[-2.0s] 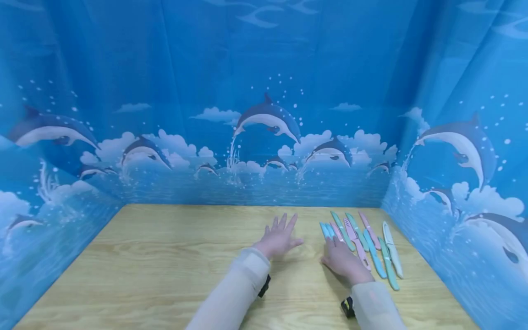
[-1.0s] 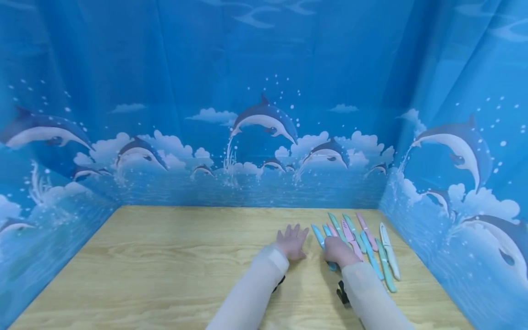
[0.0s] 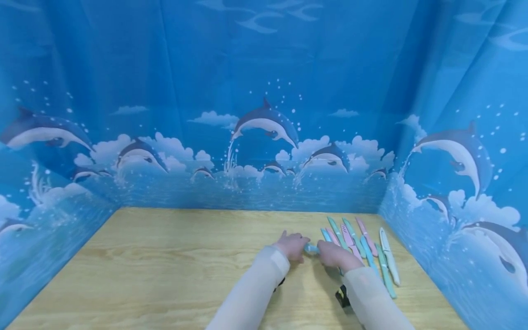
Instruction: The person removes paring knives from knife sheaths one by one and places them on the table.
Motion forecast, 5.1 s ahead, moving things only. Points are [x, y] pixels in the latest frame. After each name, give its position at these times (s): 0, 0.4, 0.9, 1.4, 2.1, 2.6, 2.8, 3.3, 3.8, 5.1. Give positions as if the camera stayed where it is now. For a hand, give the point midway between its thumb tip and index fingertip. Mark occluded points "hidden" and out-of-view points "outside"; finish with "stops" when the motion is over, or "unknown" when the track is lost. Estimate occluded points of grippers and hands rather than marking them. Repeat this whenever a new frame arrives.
blue-handled paring knife: [318, 251] [314, 251] [300, 255] [280, 263] [277, 263] [277, 262] stops
blue knife sheath: [309, 248] [300, 250] [287, 255] [267, 262] [264, 263] stops
left hand: [306, 252] [302, 258] [288, 264] [271, 268] [267, 268] stops
right hand: [319, 254] [313, 255] [297, 262] [278, 265] [277, 265] [278, 263] [278, 264] [278, 264] [279, 264] [284, 263]

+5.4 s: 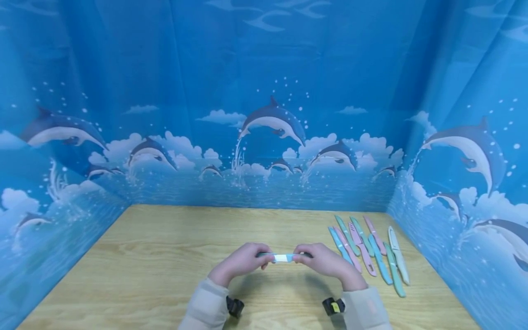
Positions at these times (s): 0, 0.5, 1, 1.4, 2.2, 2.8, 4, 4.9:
blue-handled paring knife: [289, 258] [289, 259] [291, 258] [292, 258] [293, 258] [294, 257] [305, 237] [301, 233]
blue knife sheath: [267, 257] [267, 257] [266, 256] [266, 256] [265, 256] [264, 256] [269, 243] [286, 237]
left hand: [273, 261] [273, 261] [272, 260] [272, 261] [271, 260] [269, 259] [268, 245] [285, 235]
right hand: [292, 261] [292, 261] [294, 260] [295, 261] [296, 260] [298, 260] [311, 244] [303, 240]

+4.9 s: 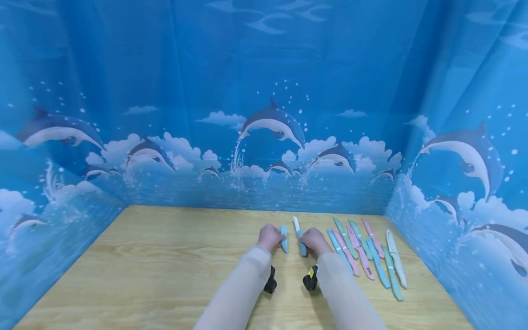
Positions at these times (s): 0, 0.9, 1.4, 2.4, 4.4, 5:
blue-handled paring knife: [343, 258] [343, 258] [343, 258] hidden [336, 249] [329, 238]
blue knife sheath: [333, 240] [333, 240] [333, 240] [333, 240] [324, 239] [316, 229]
left hand: [284, 237] [286, 238] [286, 239] [285, 238] [285, 238] [282, 224]
right hand: [302, 242] [301, 243] [303, 241] [328, 253] [340, 248] [328, 242]

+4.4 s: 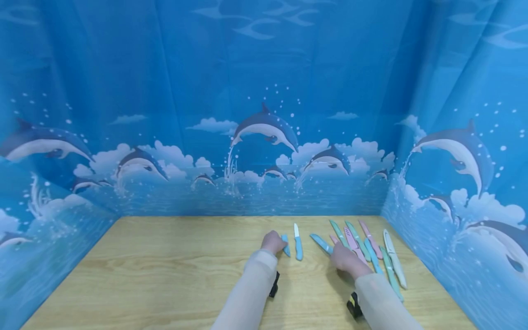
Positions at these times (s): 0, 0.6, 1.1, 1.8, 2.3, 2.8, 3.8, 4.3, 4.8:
blue-handled paring knife: [333, 252] [325, 241] [307, 251] [289, 266] [283, 275] stops
blue knife sheath: [321, 242] [313, 232] [292, 245] [277, 264] [270, 277] stops
left hand: [282, 243] [279, 228] [285, 232] [280, 273] [274, 288] stops
right hand: [338, 251] [326, 245] [305, 254] [283, 269] [280, 280] stops

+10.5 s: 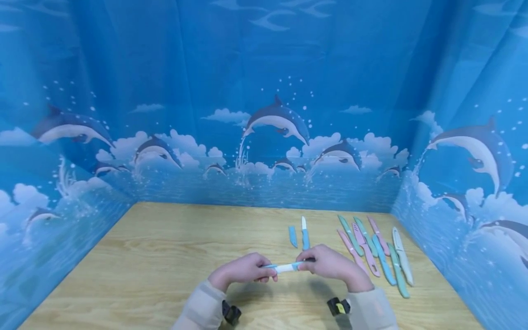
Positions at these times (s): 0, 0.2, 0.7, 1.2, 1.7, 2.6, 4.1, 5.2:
blue-handled paring knife: [294, 266] [294, 266] [296, 265] [305, 260] [316, 247] [290, 223] [282, 235] [282, 236]
blue knife sheath: [270, 268] [269, 267] [267, 266] [263, 263] [263, 259] [270, 229] [273, 239] [274, 239]
left hand: [275, 278] [275, 278] [274, 276] [269, 273] [267, 267] [274, 234] stops
right hand: [295, 268] [295, 268] [297, 267] [306, 262] [317, 250] [291, 227] [282, 237] [319, 233]

